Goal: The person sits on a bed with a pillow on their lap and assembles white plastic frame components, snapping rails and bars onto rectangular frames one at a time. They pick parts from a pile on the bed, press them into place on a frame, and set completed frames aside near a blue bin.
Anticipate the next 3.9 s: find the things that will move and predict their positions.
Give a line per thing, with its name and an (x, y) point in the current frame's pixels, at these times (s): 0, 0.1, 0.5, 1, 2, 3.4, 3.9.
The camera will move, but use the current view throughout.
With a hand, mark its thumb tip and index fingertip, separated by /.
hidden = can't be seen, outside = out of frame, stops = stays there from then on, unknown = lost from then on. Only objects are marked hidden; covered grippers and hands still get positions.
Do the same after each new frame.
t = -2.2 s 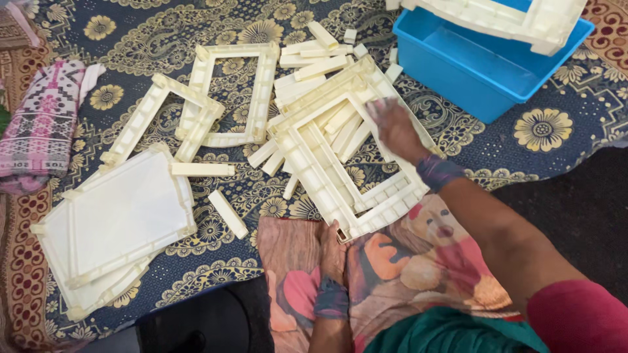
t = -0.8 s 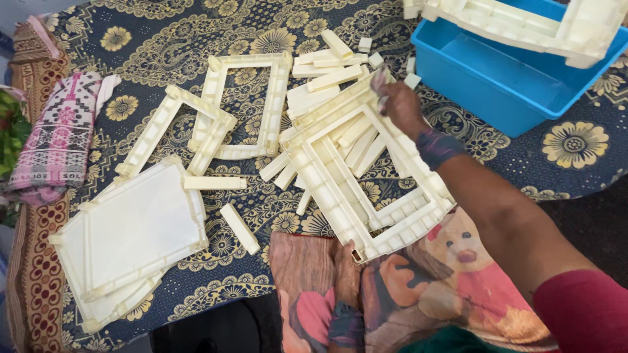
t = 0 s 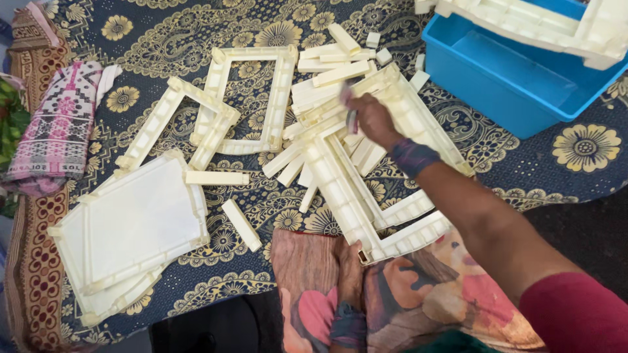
white rectangular plastic frame: (381, 172) (380, 170) (383, 167) (376, 158) (369, 156) stops
small pink checked cloth: (348, 104) (335, 119) (311, 126) (321, 158) (343, 208) (428, 126) (434, 147)
left hand: (356, 243)/(361, 233) (357, 243)/(359, 230) (352, 233)/(346, 222) (350, 212)/(340, 193) (334, 190)/(330, 179) (391, 234)/(388, 203) (393, 233)/(389, 203)
right hand: (356, 108)/(349, 106) (339, 123)/(337, 112) (319, 151)/(306, 136) (324, 172)/(322, 162) (343, 237)/(337, 225) (411, 144)/(408, 137) (423, 168)/(419, 152)

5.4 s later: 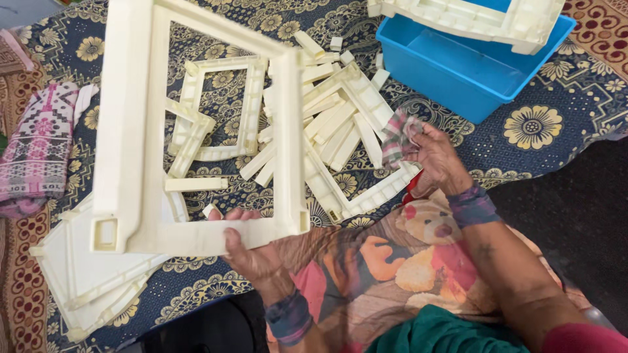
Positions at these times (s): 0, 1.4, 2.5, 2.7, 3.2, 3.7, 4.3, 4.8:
white rectangular plastic frame: (204, 127) (328, 170) (340, 157) (339, 160) (336, 151) (342, 149) (342, 158) (341, 187)
small pink checked cloth: (400, 137) (372, 111) (363, 119) (383, 130) (366, 116) (400, 158) (358, 113) (380, 165)
left hand: (230, 234)/(215, 214) (335, 228)/(338, 222) (352, 217)/(352, 219) (307, 182)/(275, 163) (323, 204)/(283, 189) (341, 202)/(314, 180) (340, 212)/(314, 184) (334, 236)/(305, 213)
right hand: (412, 129)/(404, 123) (363, 121)/(364, 115) (360, 125)/(357, 124) (379, 154)/(371, 145) (375, 131)/(367, 120) (406, 191)/(391, 165) (368, 120)/(355, 103) (389, 178)/(387, 169)

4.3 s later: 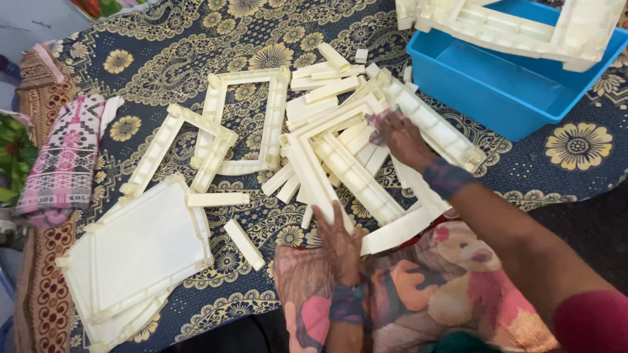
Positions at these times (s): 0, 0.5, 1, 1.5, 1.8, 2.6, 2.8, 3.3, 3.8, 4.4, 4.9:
white rectangular plastic frame: (364, 173) (363, 202) (355, 196) (361, 200) (372, 238) (402, 253) (399, 252) (398, 248) (393, 246) (396, 259) (391, 260)
small pink checked cloth: (381, 126) (404, 180) (367, 137) (362, 126) (397, 197) (391, 169) (343, 180) (322, 193) (349, 292) (352, 294) (446, 282)
left hand: (362, 228)/(335, 199) (356, 254)/(325, 230) (339, 239)/(327, 210) (331, 236)/(320, 208) (349, 278)/(332, 248) (372, 278)/(351, 245) (364, 280)/(352, 247) (370, 275)/(348, 244) (293, 266)/(312, 242) (324, 265)/(323, 248) (332, 267)/(309, 245)
right hand: (391, 133)/(377, 115) (413, 194)/(411, 184) (368, 148)/(364, 138) (375, 134)/(370, 124) (409, 202)/(403, 185) (391, 173)/(383, 170) (339, 183)/(338, 179) (324, 200)/(315, 199) (359, 298)/(343, 284) (363, 305)/(352, 298) (462, 328)/(443, 315)

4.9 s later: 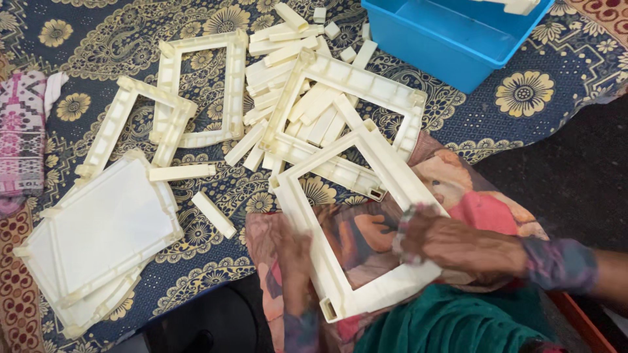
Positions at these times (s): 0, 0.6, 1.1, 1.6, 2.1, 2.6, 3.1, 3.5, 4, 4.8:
small pink checked cloth: (410, 233) (364, 151) (414, 206) (358, 134) (308, 165) (377, 144) (421, 274) (334, 267) (305, 257) (308, 240)
left hand: (305, 231)/(280, 212) (403, 293)/(390, 258) (326, 215)/(306, 193) (321, 217)/(292, 199) (311, 227)/(299, 208) (309, 220)/(302, 204) (306, 216)/(302, 200) (266, 222)/(293, 202) (269, 232)/(295, 210) (269, 232)/(295, 211)
right hand: (425, 272)/(408, 263) (368, 155)/(366, 154) (422, 228)/(406, 216) (372, 133)/(363, 123) (286, 183)/(276, 189) (384, 142)/(378, 141) (436, 283)/(421, 283) (343, 289)/(337, 284) (326, 262)/(300, 253) (343, 269)/(311, 255)

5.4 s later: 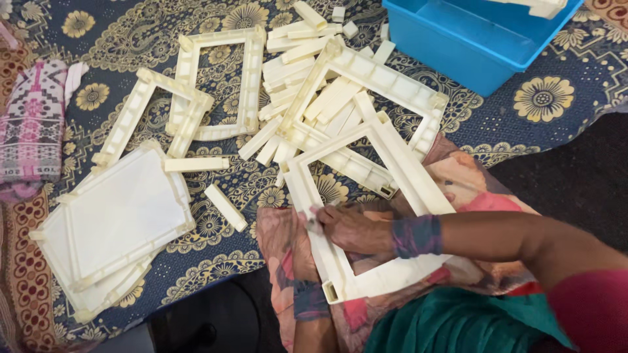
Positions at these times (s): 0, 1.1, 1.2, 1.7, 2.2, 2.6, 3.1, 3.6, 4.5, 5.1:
white rectangular plastic frame: (371, 207) (377, 208) (375, 211) (364, 204) (357, 201) (366, 205) (361, 203) (363, 202) (368, 201) (368, 204)
small pink checked cloth: (315, 221) (389, 163) (381, 137) (435, 211) (382, 143) (421, 217) (372, 148) (377, 172) (388, 153) (441, 221)
left hand: (301, 213)/(303, 203) (329, 191)/(313, 170) (331, 197)/(314, 174) (324, 201)/(305, 178) (331, 217)/(303, 193) (338, 240)/(308, 210) (333, 237)/(305, 210) (338, 237)/(308, 209) (339, 234)/(304, 208) (335, 239)/(298, 218)
right hand: (335, 235)/(319, 215) (397, 162)/(387, 141) (387, 141)/(379, 126) (442, 230)/(432, 201) (395, 149)/(385, 136) (444, 236)/(424, 210) (374, 157)/(373, 150) (394, 164)/(381, 146) (402, 155)/(389, 137) (457, 220)/(446, 200)

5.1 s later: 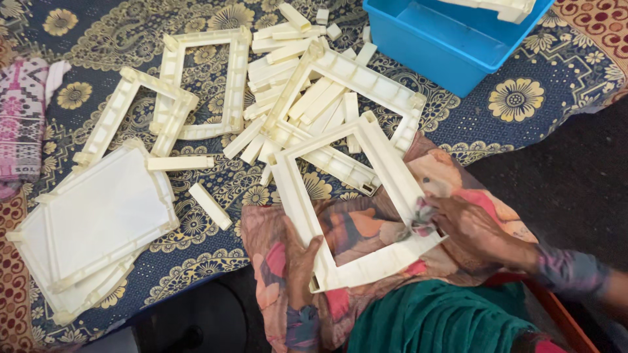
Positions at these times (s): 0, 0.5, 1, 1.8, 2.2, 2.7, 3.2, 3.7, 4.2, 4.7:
small pink checked cloth: (422, 218) (362, 130) (278, 158) hidden hidden (348, 273) (354, 233) (360, 197) (366, 165) (385, 194)
left hand: (321, 238)/(285, 217) (321, 237)/(286, 214) (325, 241)/(289, 216) (264, 244)/(286, 222) (300, 231)/(295, 217) (295, 229)/(293, 218) (292, 228)/(290, 218) (291, 229)/(289, 218) (294, 227)/(291, 215) (297, 229)/(291, 218)
right hand: (438, 217)/(427, 197) (362, 133)/(364, 124) (288, 166)/(274, 154) (297, 258)/(293, 257) (305, 196)/(293, 184) (369, 300)/(354, 296) (390, 289)/(370, 285) (431, 256)/(424, 247) (370, 171)/(370, 166) (400, 194)/(394, 188)

